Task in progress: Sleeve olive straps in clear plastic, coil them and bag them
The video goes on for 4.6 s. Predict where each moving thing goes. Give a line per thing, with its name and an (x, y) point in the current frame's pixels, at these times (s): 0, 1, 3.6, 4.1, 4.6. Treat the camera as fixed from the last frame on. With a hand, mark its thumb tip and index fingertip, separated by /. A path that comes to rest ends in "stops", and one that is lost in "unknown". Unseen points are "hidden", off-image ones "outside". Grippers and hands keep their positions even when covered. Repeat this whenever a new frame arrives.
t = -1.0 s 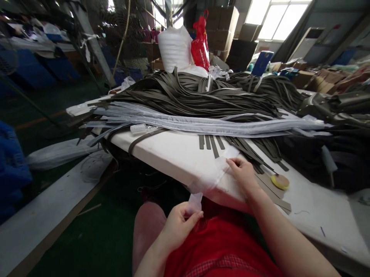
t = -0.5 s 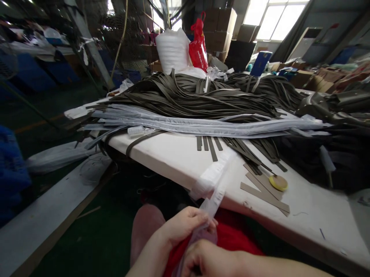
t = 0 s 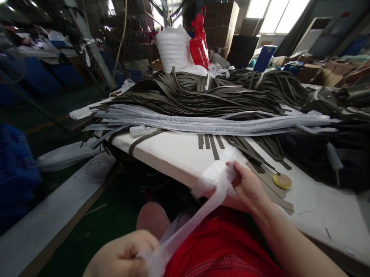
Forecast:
clear plastic sleeve: (191, 225) (184, 214) hidden hidden (205, 216)
olive strap: hidden hidden hidden (194, 113) (206, 138)
right hand: (232, 164)/(225, 167) (202, 198)/(198, 208) (216, 115)/(219, 114) (213, 124)/(217, 124) (238, 141)/(240, 140)

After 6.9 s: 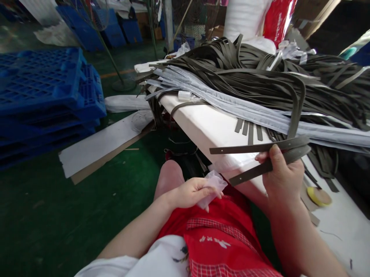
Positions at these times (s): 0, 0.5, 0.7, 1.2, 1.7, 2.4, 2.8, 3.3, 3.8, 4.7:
clear plastic sleeve: (212, 187) (206, 182) (207, 184) (208, 184) (211, 190) (211, 181) (212, 186) (212, 193) (218, 180) (221, 183)
olive strap: (296, 119) (294, 123) (296, 121) (299, 124) (303, 126) (284, 135) (306, 129) (303, 136) (291, 134) (284, 140)
left hand: (217, 190)/(224, 198) (211, 182)/(217, 192) (211, 187)/(217, 196) (212, 186)/(218, 195) (216, 191)/(220, 200) (226, 175)/(225, 183) (231, 182)/(230, 190) (236, 189)/(233, 198) (228, 179)/(227, 190) (231, 184)/(228, 171)
right hand: (273, 147)/(269, 154) (267, 152)/(261, 161) (268, 153)/(263, 161) (273, 154)/(267, 161) (261, 158)/(257, 170) (242, 161)/(236, 177) outside/(296, 156) (274, 155)/(247, 167) (232, 163)/(230, 170) (238, 163)/(235, 174)

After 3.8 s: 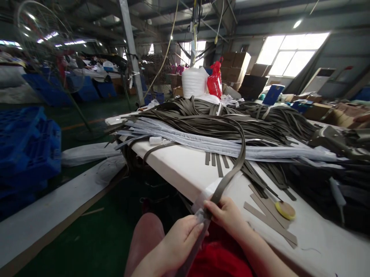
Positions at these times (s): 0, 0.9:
left hand: (204, 223)/(208, 237) (207, 229)/(205, 211)

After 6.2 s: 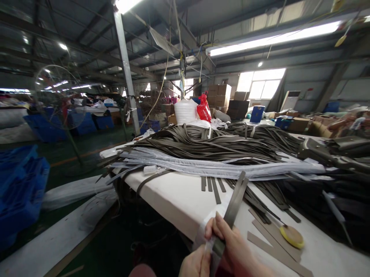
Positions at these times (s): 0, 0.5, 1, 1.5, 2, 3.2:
clear plastic sleeve: hidden (241, 275) outside outside outside (285, 262)
olive strap: (231, 212) (253, 218) (309, 224) (303, 199) (268, 192) (282, 226)
right hand: (221, 210)/(222, 236) (242, 202)/(229, 216) (310, 188)/(293, 207) (289, 125)/(257, 150) (312, 37)/(280, 99) unknown

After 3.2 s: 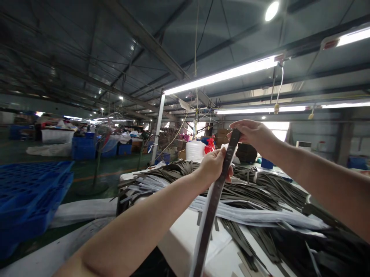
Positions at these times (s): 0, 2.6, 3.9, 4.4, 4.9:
bundle of plastic-sleeved straps: (234, 213) (187, 206) (207, 215) (206, 214) (206, 211)
left hand: (228, 143)/(232, 158) (192, 218)/(193, 214) (195, 223)/(195, 224) (199, 232)/(197, 233) (201, 235)/(197, 231)
right hand: (232, 125)/(230, 128) (194, 202)/(191, 197) (232, 217)/(227, 212) (227, 211)/(222, 211) (208, 223)/(203, 216)

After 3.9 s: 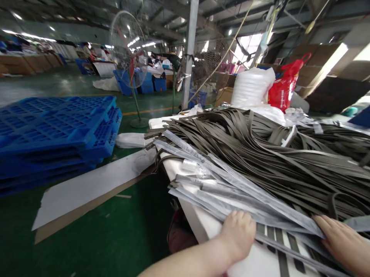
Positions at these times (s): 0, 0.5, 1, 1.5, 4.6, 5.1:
bundle of plastic-sleeved straps: (266, 208) (268, 213) (284, 232) (285, 246) outside outside
left hand: (252, 234)/(250, 232) (262, 261)/(258, 261) (267, 275)/(256, 252) (235, 256)/(232, 242) unknown
right hand: (327, 239)/(314, 224) (323, 232)/(305, 220) (288, 263)/(274, 237) outside/(271, 276) outside outside

